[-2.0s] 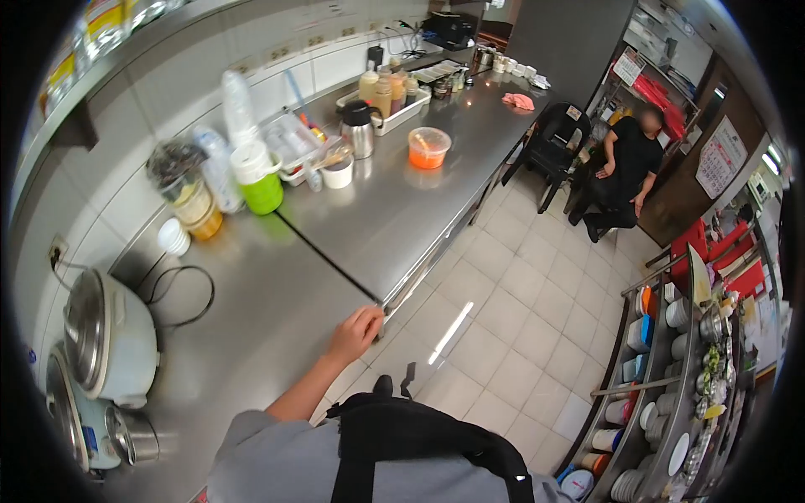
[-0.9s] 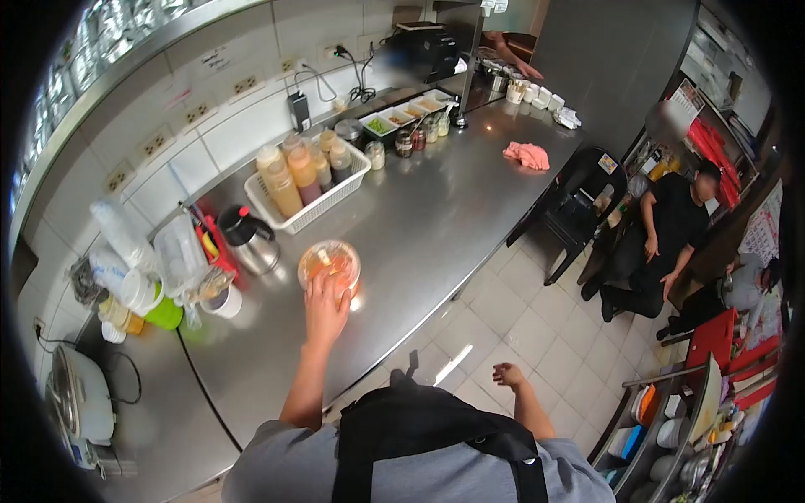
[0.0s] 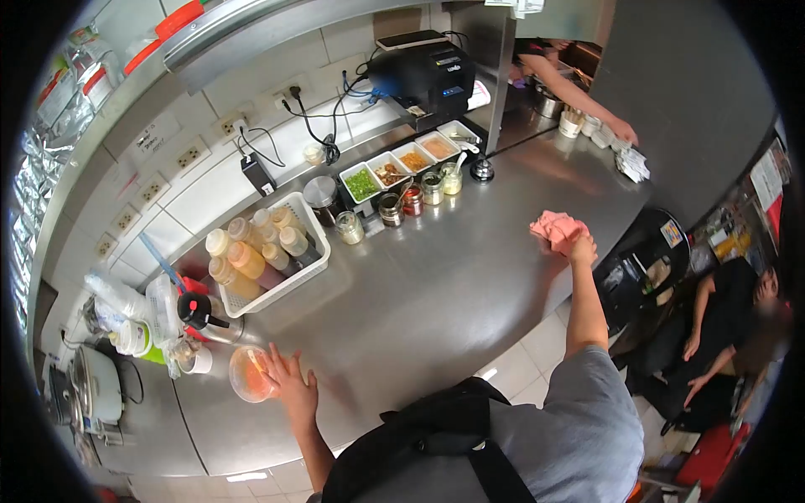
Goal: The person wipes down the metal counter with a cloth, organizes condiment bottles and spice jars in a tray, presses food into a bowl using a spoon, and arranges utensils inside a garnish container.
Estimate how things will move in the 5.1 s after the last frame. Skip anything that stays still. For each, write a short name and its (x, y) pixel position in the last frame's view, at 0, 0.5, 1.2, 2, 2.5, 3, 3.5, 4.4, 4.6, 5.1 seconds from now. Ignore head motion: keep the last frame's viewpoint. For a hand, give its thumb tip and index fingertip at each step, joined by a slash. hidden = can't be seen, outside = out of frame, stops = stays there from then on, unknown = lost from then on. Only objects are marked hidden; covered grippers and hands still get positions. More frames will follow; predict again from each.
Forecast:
clear plastic tub of orange sauce: (254, 373) (258, 373) (237, 385) stops
large pink cloth: (556, 229) (567, 212) (420, 291) (442, 267) (442, 267) (445, 262) (335, 263) (274, 275) (288, 270) (414, 273)
white basket of squeeze bottles: (268, 255) (268, 255) (268, 255) (267, 259) (298, 317) (307, 328) (309, 369) stops
left hand: (308, 375)/(299, 355) (290, 372)/(269, 351) (254, 387)/(236, 371) (296, 430)/(294, 424) (290, 390)/(297, 388) (298, 378)/(301, 381) (312, 420)/(313, 420) (315, 426)/(315, 426) (322, 426)/(321, 427) (333, 414)/(321, 412)
right hand: (574, 238)/(581, 229) (593, 183)/(584, 182) (417, 312)/(413, 290) (288, 293)/(289, 286) (338, 370)/(329, 351) (434, 251)/(436, 242) (335, 261)/(326, 250) (281, 278)/(270, 274) (295, 283)/(285, 282) (416, 285)/(404, 279)

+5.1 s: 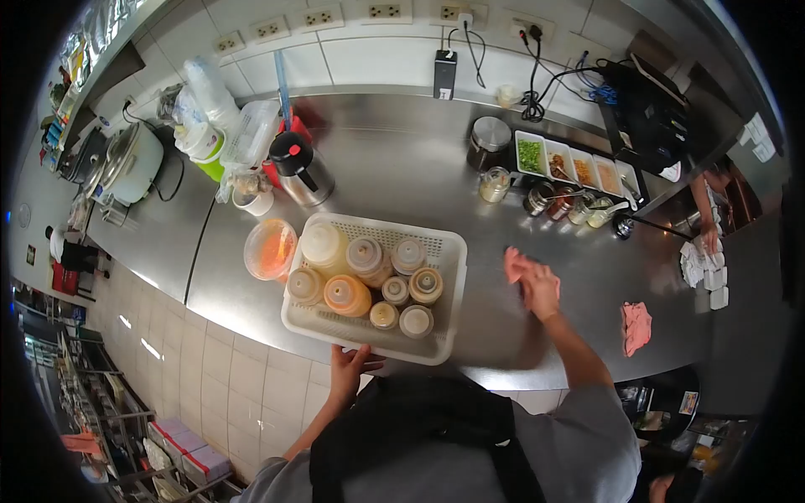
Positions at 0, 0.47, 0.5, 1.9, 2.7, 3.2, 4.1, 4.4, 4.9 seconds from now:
large pink cloth: (526, 272) (397, 150) (397, 155) (553, 308) (612, 311) (632, 316) stops
white basket of squeeze bottles: (374, 287) (377, 281) (376, 281) (403, 161) (406, 154) stops
glass jar of whitish seasoning: (494, 185) (494, 185) (494, 185) (494, 185) (505, 191) (537, 200) (556, 230) (556, 252) (517, 248)
yellowish glass jar with small white spoon: (599, 214) (599, 214) (599, 214) (599, 214) (599, 214) (599, 214) (609, 236) (581, 258) (544, 247)
left hand: (367, 346)/(354, 334) (370, 343)/(352, 329) (371, 342)/(353, 327) (401, 196)/(398, 200) (503, 205)/(491, 175) (528, 210)/(508, 182) (515, 239)/(499, 213) (502, 259)/(485, 231) (443, 256)/(419, 226)
right hand: (518, 282)/(512, 269) (389, 161)/(383, 153) (388, 163)/(383, 155) (552, 328)/(551, 310) (606, 322)/(609, 310) (619, 272)/(630, 250) (587, 246)/(596, 223) (545, 268)/(556, 241) (487, 256)/(502, 226)

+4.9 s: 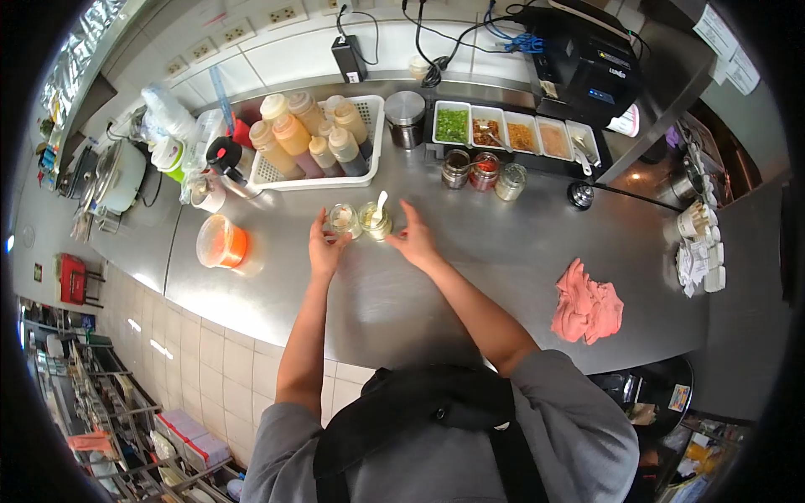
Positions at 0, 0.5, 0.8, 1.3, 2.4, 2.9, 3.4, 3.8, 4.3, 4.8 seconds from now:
glass jar of whitish seasoning: (342, 223) (383, 189) stops
glass jar of dark seasoning: (455, 169) (455, 169) (455, 169) (455, 169) (455, 169) (455, 169) (452, 165) (457, 202) (392, 233) (381, 214)
glass jar of red seasoning: (483, 172) (483, 172) (483, 172) (483, 172) (431, 189) (416, 174) stops
glass jar of pale green seasoning: (509, 182) (514, 180) (470, 208) (394, 167) stops
yellowish glass jar with small white spoon: (376, 220) (411, 203) stops
left hand: (350, 236)/(325, 209) (385, 232)/(339, 201) unknown
right hand: (392, 234)/(409, 202) (498, 193)/(526, 173) (458, 222)/(478, 195) (417, 211)/(435, 183) (426, 207)/(443, 176) (431, 195)/(438, 168) (438, 181)/(469, 156) (448, 217)/(469, 191) (492, 196)/(500, 171) (522, 159)/(527, 154)

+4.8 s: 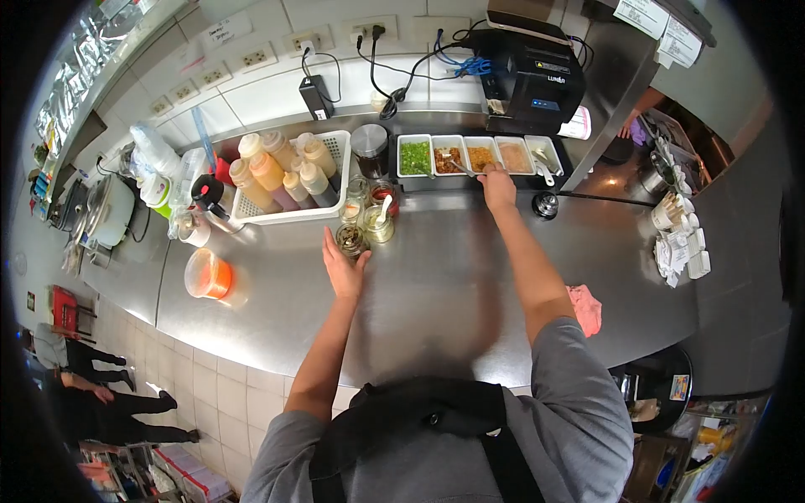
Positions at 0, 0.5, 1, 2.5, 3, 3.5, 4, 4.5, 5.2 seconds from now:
large pink cloth: (552, 307) (552, 307) (552, 307) (552, 307) (548, 298) (540, 213) (431, 154) (434, 228) (512, 420)
black garnish tray with white compartments: (481, 160) (482, 162) (485, 180) (454, 285) (368, 321) (337, 329) (339, 334) (337, 328) (341, 320)
left hand: (366, 253)/(326, 229) (376, 260)/(331, 240) (375, 253)/(326, 240) (364, 330)/(350, 322) (271, 343)/(274, 343) (247, 340)/(249, 344) stops
right hand: (481, 178)/(486, 171) (484, 179)/(488, 177) (486, 200)/(488, 197) (525, 327)/(527, 318) (535, 303)/(547, 287) (524, 202)/(545, 190) (427, 143)/(425, 141) (437, 244)/(425, 234) (523, 418)/(517, 417)

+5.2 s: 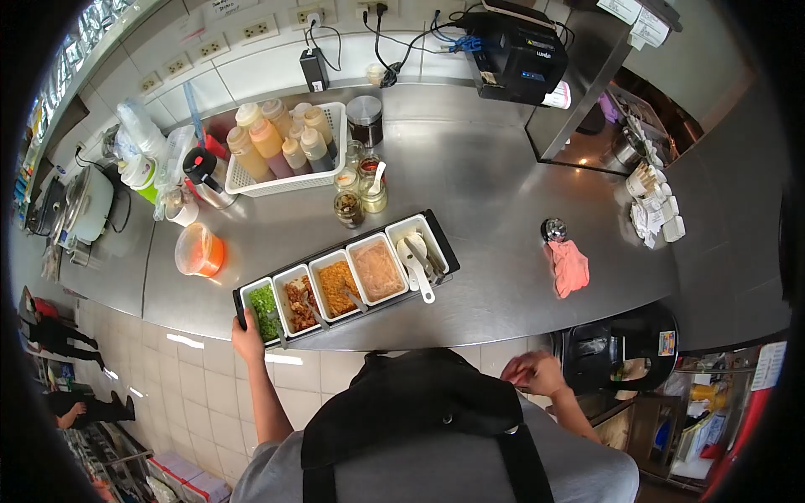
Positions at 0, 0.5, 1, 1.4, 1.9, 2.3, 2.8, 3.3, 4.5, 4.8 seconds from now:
large pink cloth: (518, 372) (472, 222) (440, 145) (467, 137) (513, 138) (477, 184) (528, 283) (537, 201) (519, 277) (519, 277)
black garnish tray with white compartments: (340, 284) (339, 285) (340, 286) (340, 285) (338, 289) (341, 284) (340, 284) (358, 273) stops
white serving spoon: (414, 265) (414, 265) (414, 265) (414, 265) (414, 265) (414, 265) (414, 265) (414, 265) (421, 233) (426, 228)
left hand: (246, 308)/(248, 318) (246, 308)/(246, 318) (243, 310)/(241, 322) (243, 309)/(241, 319) (241, 313)/(238, 323) (245, 308)/(243, 320) (245, 309)/(240, 318) (264, 303)/(264, 315) (147, 303)/(151, 298) (139, 287)/(144, 284)
right hand: (529, 367)/(524, 365) (459, 236)/(457, 214) (438, 154)/(433, 138) (441, 146)/(443, 132) (498, 136)/(504, 128) (463, 193)/(467, 177) (506, 294)/(513, 278) (530, 188)/(525, 180) (443, 240)/(456, 237) (445, 245)/(454, 239)

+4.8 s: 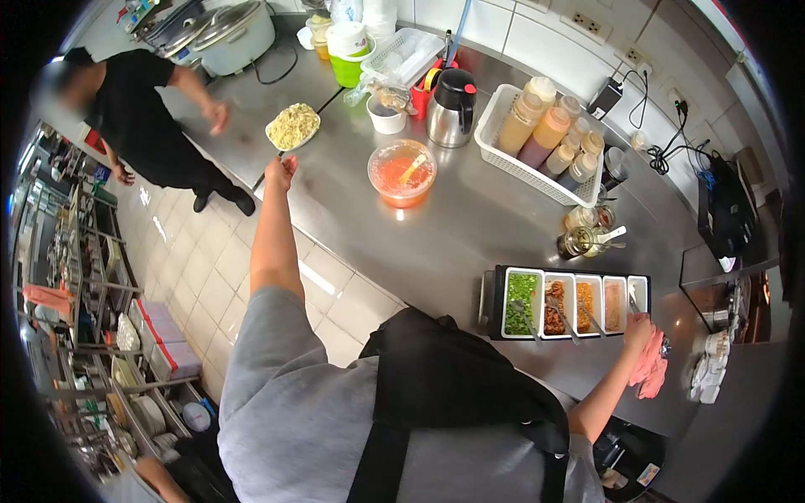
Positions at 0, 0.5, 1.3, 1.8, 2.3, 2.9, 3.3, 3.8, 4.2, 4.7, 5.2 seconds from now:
white square bowl of fried rice: (293, 127) (292, 123) (322, 203) (631, 323) (674, 352) (680, 341) stops
white serving spoon: (634, 302) (638, 301) (642, 310) (660, 316) (684, 318) (690, 315) (681, 315) (681, 320) (685, 315) stops
left hand: (277, 155)/(284, 155) (285, 141)/(295, 141) (283, 216)/(289, 216) (469, 295)/(470, 285) (617, 337)/(617, 327) (634, 326)/(632, 319) (635, 326)/(634, 318) stops
right hand: (629, 317)/(636, 317) (631, 318)/(636, 317) (647, 327)/(649, 315) (654, 342)/(658, 328) (675, 341)/(679, 329) (684, 333)/(689, 321) (680, 330)/(683, 319) (685, 334)/(685, 321) (688, 331)/(687, 317) (686, 323)/(686, 313) (687, 323)/(689, 311)

